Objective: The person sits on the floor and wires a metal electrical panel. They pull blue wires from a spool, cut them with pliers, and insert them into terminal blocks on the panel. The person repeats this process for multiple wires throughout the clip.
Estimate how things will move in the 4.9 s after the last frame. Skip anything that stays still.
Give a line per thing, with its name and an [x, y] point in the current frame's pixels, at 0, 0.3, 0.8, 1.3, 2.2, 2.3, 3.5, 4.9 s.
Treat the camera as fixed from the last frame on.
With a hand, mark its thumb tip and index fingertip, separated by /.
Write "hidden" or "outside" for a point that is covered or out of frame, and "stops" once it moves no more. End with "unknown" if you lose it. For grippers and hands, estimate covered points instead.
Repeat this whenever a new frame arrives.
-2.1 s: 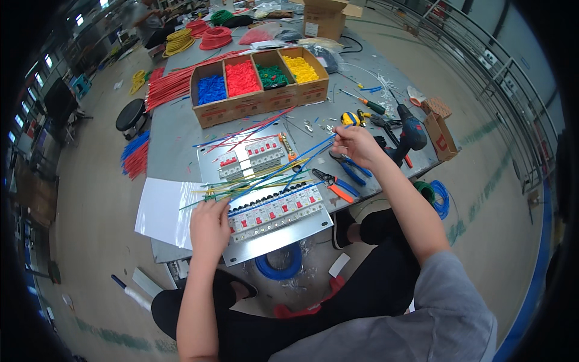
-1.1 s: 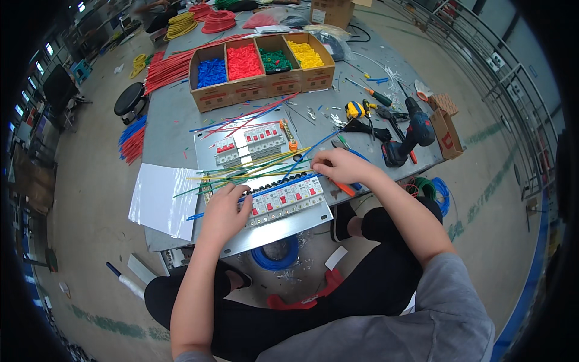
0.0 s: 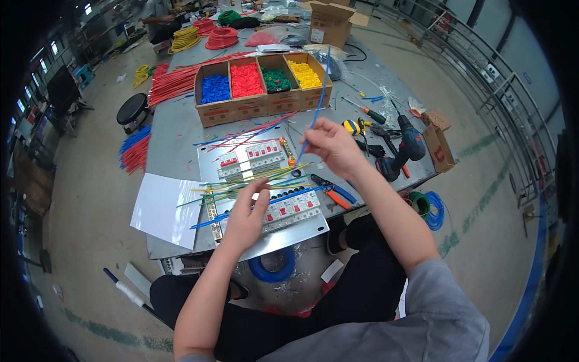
blue wire: [319, 107] [288, 128] [297, 146] [299, 149] [297, 143] [297, 144] [293, 147] [300, 162]
left hand: [264, 191]/[265, 183] [268, 186]/[283, 196] [274, 199]/[273, 214] [273, 204]/[272, 219] [264, 198]/[264, 218] [263, 197]/[263, 217] [261, 197]/[257, 216] [265, 217]/[261, 230]
right hand: [310, 130]/[308, 128] [280, 149]/[280, 146] [299, 130]/[299, 117] [308, 123]/[310, 110] [290, 141]/[293, 124] [281, 151]/[285, 132] [293, 140]/[279, 151] [312, 131]/[315, 118]

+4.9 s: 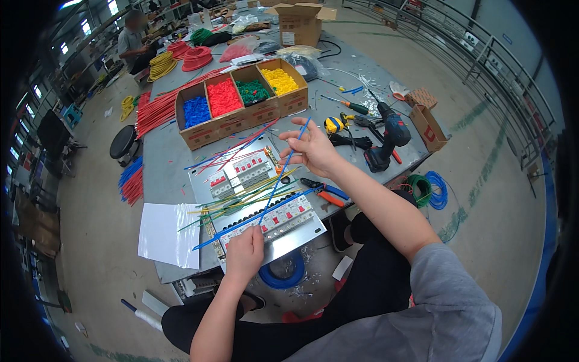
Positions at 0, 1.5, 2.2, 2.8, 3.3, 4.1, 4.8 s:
blue wire: [283, 170] [283, 164] [276, 161] [248, 213] [259, 215] [263, 213] [264, 210]
blue wire: [253, 218] [253, 218] [253, 218] [253, 218] [254, 215] [262, 213] [264, 212]
left hand: [259, 228]/[258, 241] [257, 222]/[256, 234] [247, 215]/[249, 232] [206, 226]/[205, 234] [258, 220]/[255, 217] [262, 218]/[257, 218] [259, 216]/[257, 212]
right hand: [290, 137]/[292, 123] [287, 139]/[283, 138] [265, 167]/[258, 170] [298, 188]/[295, 188] [298, 192]/[295, 191] [299, 191]/[293, 195] [297, 186]/[297, 189]

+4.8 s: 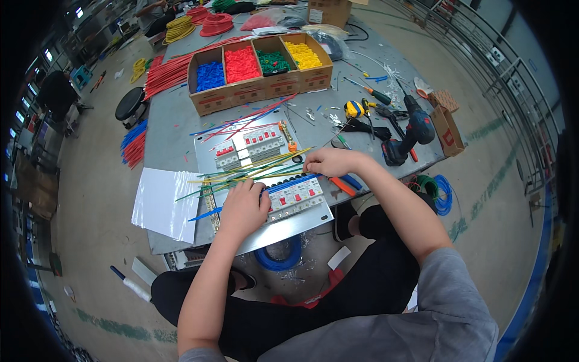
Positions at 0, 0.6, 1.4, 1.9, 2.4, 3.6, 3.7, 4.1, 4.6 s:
blue wire: [270, 188] [264, 188] [256, 200] stops
blue wire: [271, 190] [265, 189] [257, 204] stops
bunch of green and yellow wires: [250, 171] [250, 171] [247, 160] [243, 164] [239, 167] [266, 164] [267, 161] [256, 167] [236, 169]
left hand: [265, 194]/[262, 189] [262, 188]/[260, 184] [233, 184]/[232, 178] [233, 185]/[231, 179] [227, 184]/[227, 179] [228, 185]/[228, 176] [228, 185]/[227, 177] [230, 187]/[227, 178] [223, 185]/[217, 182]
right hand: [308, 167]/[307, 170] [301, 173]/[301, 174] [286, 168]/[284, 164] [283, 171]/[283, 166] [282, 172]/[281, 169] [312, 146]/[309, 140] [308, 158]/[302, 150] [284, 179]/[282, 166] [272, 175]/[270, 165]

